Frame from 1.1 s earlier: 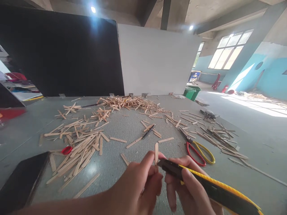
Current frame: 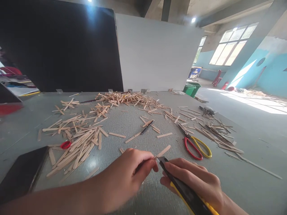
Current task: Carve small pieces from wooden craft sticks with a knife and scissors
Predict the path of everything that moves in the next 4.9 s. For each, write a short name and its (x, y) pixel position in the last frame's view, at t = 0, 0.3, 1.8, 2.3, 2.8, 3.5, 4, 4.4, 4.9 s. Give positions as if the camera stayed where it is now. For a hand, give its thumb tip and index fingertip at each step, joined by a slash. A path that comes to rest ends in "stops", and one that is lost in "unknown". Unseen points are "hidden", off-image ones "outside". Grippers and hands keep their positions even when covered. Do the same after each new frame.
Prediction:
yellow and black utility knife: (188, 194) (173, 197) hidden (187, 201) hidden (229, 155) (195, 183) (187, 187) (154, 199)
notched wooden craft stick: (162, 153) (164, 166) (165, 157) (165, 161) (167, 162) (160, 147) (145, 133) (144, 133) (148, 134)
left hand: (159, 161)/(156, 179) (158, 176)/(155, 196) (159, 163)/(153, 183) (160, 170)/(152, 191) (164, 169)/(161, 193) (159, 153)/(158, 171) (151, 147)/(149, 151) (148, 146)/(148, 149) (147, 145)/(145, 148)
right hand: (168, 184)/(161, 169) (165, 190)/(164, 189) unknown

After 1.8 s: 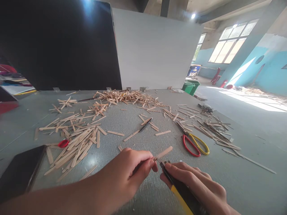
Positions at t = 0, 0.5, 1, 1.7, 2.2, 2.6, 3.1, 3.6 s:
yellow and black utility knife: hidden (181, 198) hidden (224, 151) (191, 179) (182, 183) (150, 196) (150, 196)
notched wooden craft stick: (162, 154) (162, 158) (164, 159) (157, 144) (141, 130) (140, 131) (145, 132) (130, 137)
left hand: (156, 160)/(150, 180) (157, 167)/(149, 188) (161, 166)/(158, 190) (156, 151)/(155, 168) (147, 144)/(145, 148) (144, 143)/(145, 147) (143, 143)/(142, 146) (141, 140)/(137, 152)

